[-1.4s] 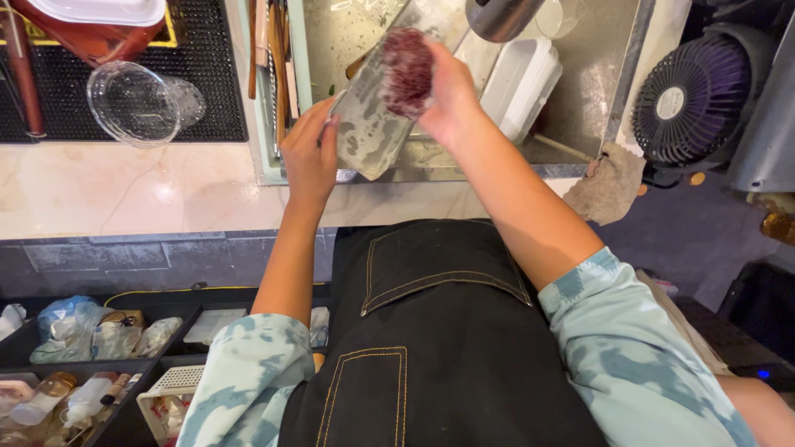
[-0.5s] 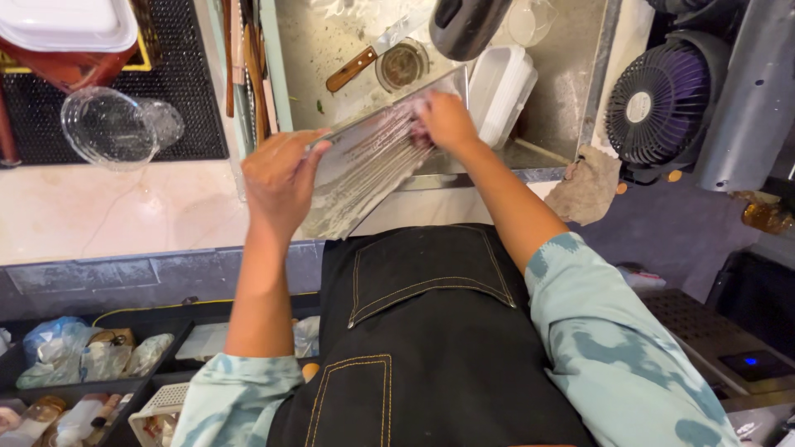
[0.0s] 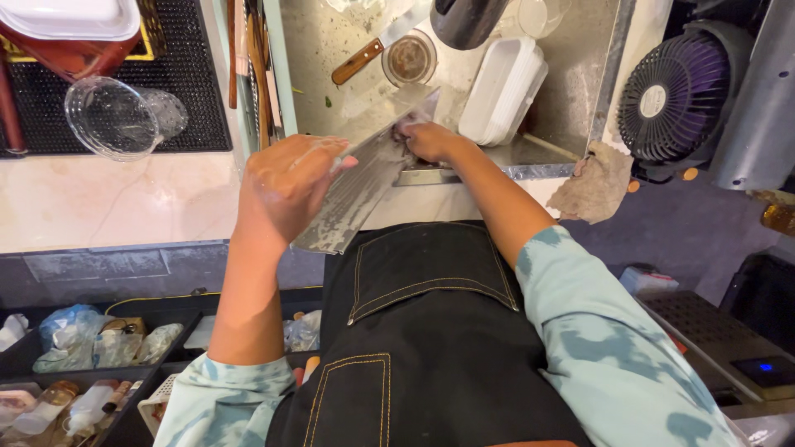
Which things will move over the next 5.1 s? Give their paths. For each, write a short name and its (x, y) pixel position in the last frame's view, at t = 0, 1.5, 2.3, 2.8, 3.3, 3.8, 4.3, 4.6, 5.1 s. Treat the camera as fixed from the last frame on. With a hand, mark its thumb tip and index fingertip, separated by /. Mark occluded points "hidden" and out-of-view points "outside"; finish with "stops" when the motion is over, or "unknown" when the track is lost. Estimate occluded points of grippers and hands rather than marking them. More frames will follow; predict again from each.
stainless steel tray: (366, 168) (286, 114) (215, 87) (222, 76) (229, 61) (230, 57) (237, 43) (256, 33) (267, 31)
maroon scouring pad: (405, 132) (402, 119) (365, 146) (361, 149) (368, 128) (370, 124) (365, 125) (380, 124) (387, 142)
left hand: (345, 158)/(337, 148) (319, 177)/(306, 111) (241, 173)/(246, 111) (317, 160)/(316, 127) (306, 139)/(312, 124) (303, 145)/(312, 116) (308, 140)/(313, 111) (322, 145)/(318, 102) (316, 136)/(314, 92)
right hand: (407, 143)/(399, 139) (424, 100)/(407, 108) (378, 156)/(361, 142) (367, 152)/(353, 134) (386, 159)/(372, 143) (381, 139)/(375, 131) (380, 142)/(371, 130) (389, 146)/(378, 136) (401, 165)/(398, 165)

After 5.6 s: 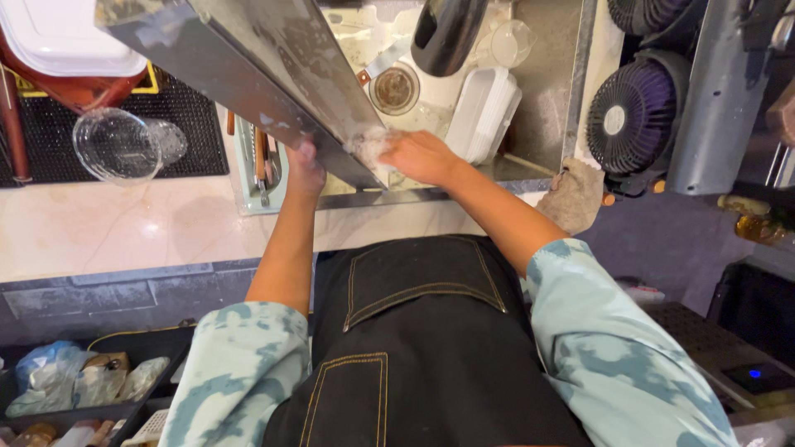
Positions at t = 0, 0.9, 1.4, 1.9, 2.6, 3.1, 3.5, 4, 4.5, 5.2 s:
stainless steel tray: (263, 68) (338, 77) (313, 79) (287, 95) (329, 104) (317, 99) (304, 83) (291, 77) (289, 84) (296, 89)
maroon scouring pad: (369, 145) (388, 148) (381, 150) (336, 117) (396, 168) (390, 179) (395, 175) (385, 173) (386, 174) (379, 152)
left hand: (305, 150)/(302, 114) (343, 150)/(323, 101) (311, 131)/(306, 105) (266, 134)/(280, 89) (255, 69)/(295, 43) (256, 82)/(293, 50) (251, 87)/(283, 53) (237, 95)/(272, 53) stops
right hand: (394, 162)/(388, 162) (404, 168)/(400, 165) (401, 161)/(393, 160) (373, 143)/(359, 141) (381, 164)/(371, 170) (377, 210)/(370, 183) (389, 206)/(390, 175) (381, 206)/(378, 176) (384, 207)/(380, 170) (398, 167)/(389, 163)

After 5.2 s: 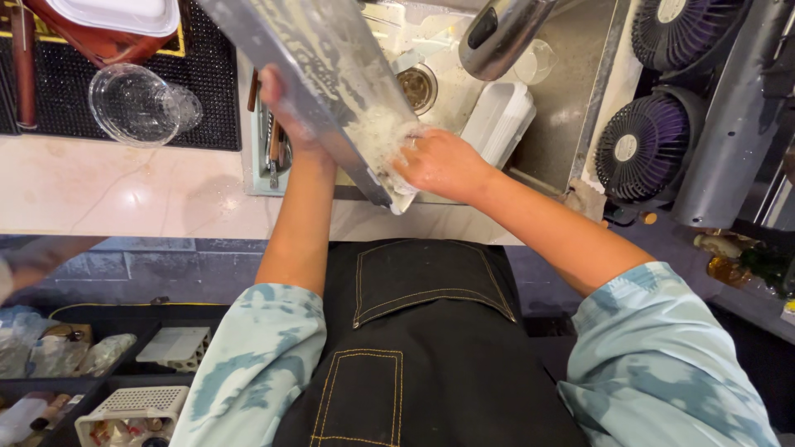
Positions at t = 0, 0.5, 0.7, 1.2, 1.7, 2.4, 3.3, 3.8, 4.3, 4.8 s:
stainless steel tray: (325, 77) (326, 81) (320, 83) (312, 84) (324, 81) (357, 90) (371, 99) (342, 97) (375, 95) (309, 42)
maroon scouring pad: (397, 151) (394, 158) (401, 156) (408, 179) (384, 146) (351, 54) (377, 93) (346, 51) (330, 46) (329, 97)
left hand: (262, 73)/(302, 38) (267, 82)/(305, 42) (262, 82)/(302, 39) (254, 93)/(293, 50) (271, 97)/(315, 52) (309, 87)/(349, 63) (326, 98)/(350, 93) (293, 90)/(330, 48) (331, 93)/(349, 78) (382, 133)/(362, 76)
right hand: (414, 168)/(405, 163) (415, 156)/(397, 143) (410, 164)/(391, 154) (432, 217)/(394, 199) (407, 180)/(383, 148) (349, 144)/(343, 86) (369, 46)/(364, 18) (363, 155)/(347, 121) (330, 55)/(335, 12) (328, 114)/(328, 92)

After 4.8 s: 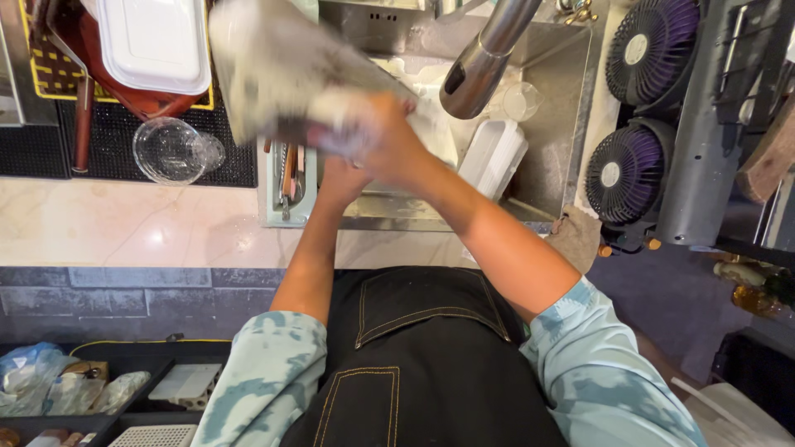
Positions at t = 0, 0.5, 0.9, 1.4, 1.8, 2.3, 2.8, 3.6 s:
stainless steel tray: (304, 81) (366, 168) (382, 191) (380, 192) (388, 193) (386, 184) (365, 174) (401, 155)
maroon scouring pad: (320, 127) (362, 178) (423, 176) (416, 185) (371, 216) (369, 233) (413, 145) (382, 166)
left hand: (373, 158)/(354, 108) (297, 192)/(313, 165) (330, 196)/(336, 170) (324, 197)/(335, 169) (329, 195)/(337, 166) (347, 177)/(345, 155) (359, 208)/(355, 204) (384, 206)/(367, 217)
right hand: (320, 142)/(319, 123) (363, 215)/(355, 203) (416, 185)/(415, 177) (411, 188)/(412, 189) (378, 221)/(372, 208) (366, 251)/(361, 223) (412, 136)/(403, 135) (380, 170)/(375, 160)

